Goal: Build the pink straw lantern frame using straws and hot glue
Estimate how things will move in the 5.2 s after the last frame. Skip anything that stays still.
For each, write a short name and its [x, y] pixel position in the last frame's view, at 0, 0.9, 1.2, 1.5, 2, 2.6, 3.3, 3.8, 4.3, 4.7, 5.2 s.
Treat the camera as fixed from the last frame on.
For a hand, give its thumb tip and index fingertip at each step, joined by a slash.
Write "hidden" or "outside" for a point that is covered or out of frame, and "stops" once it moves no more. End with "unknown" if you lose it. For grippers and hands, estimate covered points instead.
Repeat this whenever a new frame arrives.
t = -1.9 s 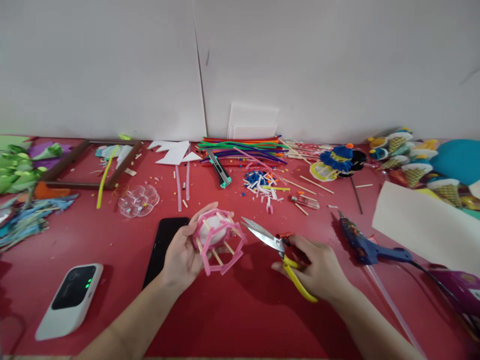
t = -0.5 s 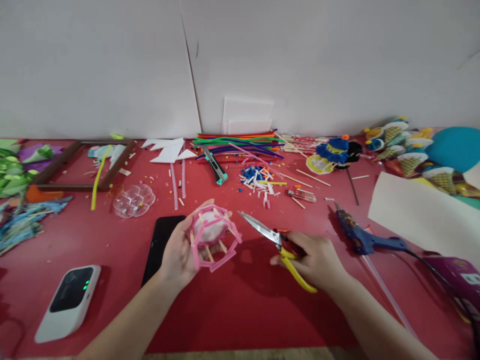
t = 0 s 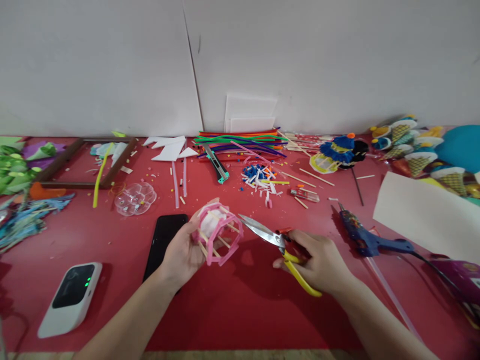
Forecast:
pink straw and stick lantern frame: [217, 233] [216, 216] [214, 216] [216, 217] [216, 219] [214, 219] [213, 212] [215, 212] [221, 220] [229, 231] [217, 214]
scissors with yellow and red handles: [283, 247] [283, 243] [282, 242] [282, 241] [280, 242] [280, 244] [292, 235] [289, 237] [287, 238] stops
left hand: [203, 216]/[215, 201] [215, 233]/[199, 208] [227, 243]/[198, 209] [229, 244]/[201, 214] [227, 242]/[207, 219] [227, 239]/[205, 211] [211, 227]/[191, 200] [191, 205]/[207, 204] [202, 208]/[215, 212] [212, 223]/[234, 224] [206, 217]/[218, 219]
right hand: [274, 254]/[285, 248] [274, 254]/[288, 249] [276, 249]/[290, 248] [276, 247]/[289, 245] [276, 246]/[290, 246] [275, 255]/[294, 254] [281, 247]/[298, 244] [277, 249]/[291, 243] stops

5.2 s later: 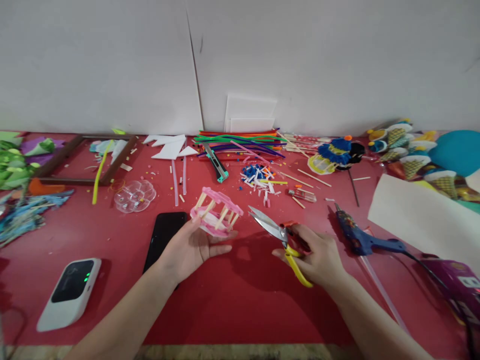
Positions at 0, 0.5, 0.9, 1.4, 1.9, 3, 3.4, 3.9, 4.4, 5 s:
pink straw and stick lantern frame: [216, 212] [207, 200] [216, 207] [220, 213] [221, 222] [225, 235] stops
scissors with yellow and red handles: [284, 239] [280, 242] [274, 248] [280, 244] [281, 239] [279, 241] [278, 239] [279, 242] stops
left hand: [206, 214]/[217, 216] [184, 200]/[216, 212] [197, 207]/[218, 218] [209, 220]/[211, 209] [215, 230]/[210, 198] [209, 231]/[217, 217] [212, 234]/[217, 218] [214, 239]/[216, 217] [213, 238]/[215, 218] [212, 234]/[215, 217]
right hand: [276, 245]/[287, 240] [272, 249]/[282, 240] [266, 256]/[277, 246] [272, 249]/[284, 243] [275, 242]/[286, 237] [274, 244]/[289, 247] [275, 243]/[284, 240] [274, 244]/[287, 244] [274, 246]/[287, 248] [272, 250]/[290, 254]

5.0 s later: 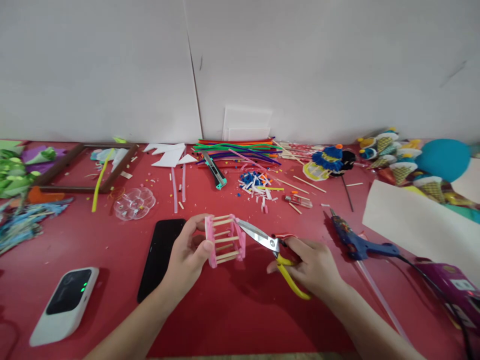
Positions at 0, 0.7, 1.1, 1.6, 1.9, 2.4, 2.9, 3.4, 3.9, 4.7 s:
pink straw and stick lantern frame: [225, 240] [215, 221] [218, 222] [220, 226] [221, 226] [222, 229] [221, 229] [219, 223] stops
left hand: [212, 240]/[214, 223] [207, 231]/[199, 209] [210, 233]/[201, 207] [212, 235]/[207, 209] [212, 238]/[209, 209] [208, 236]/[209, 210] [205, 235]/[206, 211] [214, 239]/[203, 212] [213, 239]/[202, 213] [215, 233]/[217, 220]
right hand: [271, 256]/[288, 260] [271, 253]/[285, 248] [271, 254]/[285, 251] [270, 256]/[286, 255] [270, 258]/[286, 256] [270, 258]/[291, 264] [273, 255]/[294, 262] [270, 260]/[287, 259] [270, 259]/[289, 259] [274, 252]/[287, 251]

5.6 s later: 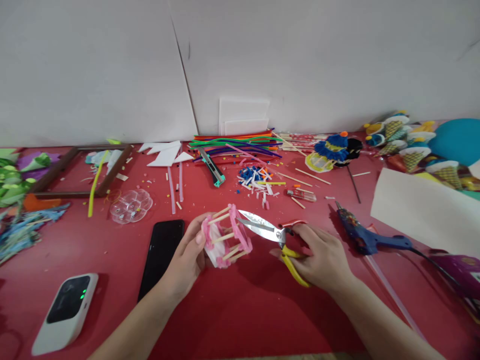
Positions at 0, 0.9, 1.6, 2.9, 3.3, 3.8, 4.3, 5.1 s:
pink straw and stick lantern frame: [227, 237] [231, 241] [229, 240] [219, 225] stops
left hand: [206, 233]/[213, 218] [208, 240]/[217, 223] [207, 234]/[217, 221] [211, 240]/[198, 206] stops
right hand: [279, 244]/[286, 235] [280, 243]/[289, 240] [278, 249]/[292, 251] [277, 247]/[289, 240] [278, 245]/[291, 243] [280, 243]/[293, 242] [277, 246]/[285, 236] [278, 243]/[286, 236]

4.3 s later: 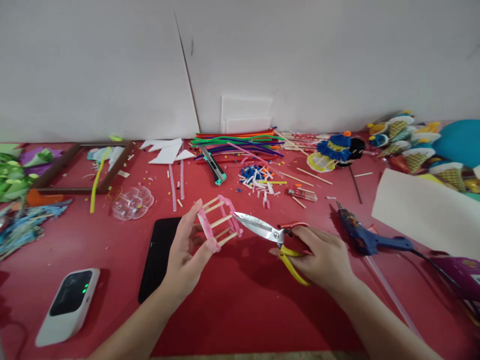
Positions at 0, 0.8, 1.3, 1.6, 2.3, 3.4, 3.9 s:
scissors with yellow and red handles: [280, 240] [279, 240] [280, 240] [280, 239] [279, 239] [280, 239] [284, 227]
right hand: [277, 244]/[285, 235] [277, 242]/[286, 235] [279, 242]/[290, 240] [279, 243]/[289, 240] [277, 242]/[286, 234] [279, 241]/[289, 238] [280, 233]/[293, 228]

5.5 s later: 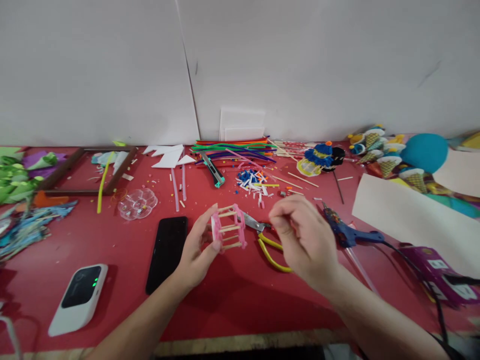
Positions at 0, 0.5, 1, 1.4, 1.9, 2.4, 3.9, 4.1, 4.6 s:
pink straw and stick lantern frame: [228, 228] [214, 211] [211, 211] [213, 213] [215, 220] [215, 223] stops
scissors with yellow and red handles: [262, 231] [263, 232] [268, 224] [278, 222] [271, 234] [271, 238] [269, 234] stops
left hand: [219, 239]/[216, 208] [206, 217]/[209, 209] [204, 219]/[196, 199] [206, 220]/[197, 200] [207, 226]/[201, 201] [205, 227]/[201, 202] [206, 222]/[205, 205] stops
right hand: [276, 213]/[269, 223] [274, 244]/[275, 237] [285, 232]/[282, 225] [271, 231]/[282, 222] [265, 242]/[277, 232] [264, 245]/[279, 236] [263, 240]/[280, 241] [263, 246]/[276, 240] [263, 240]/[282, 240]

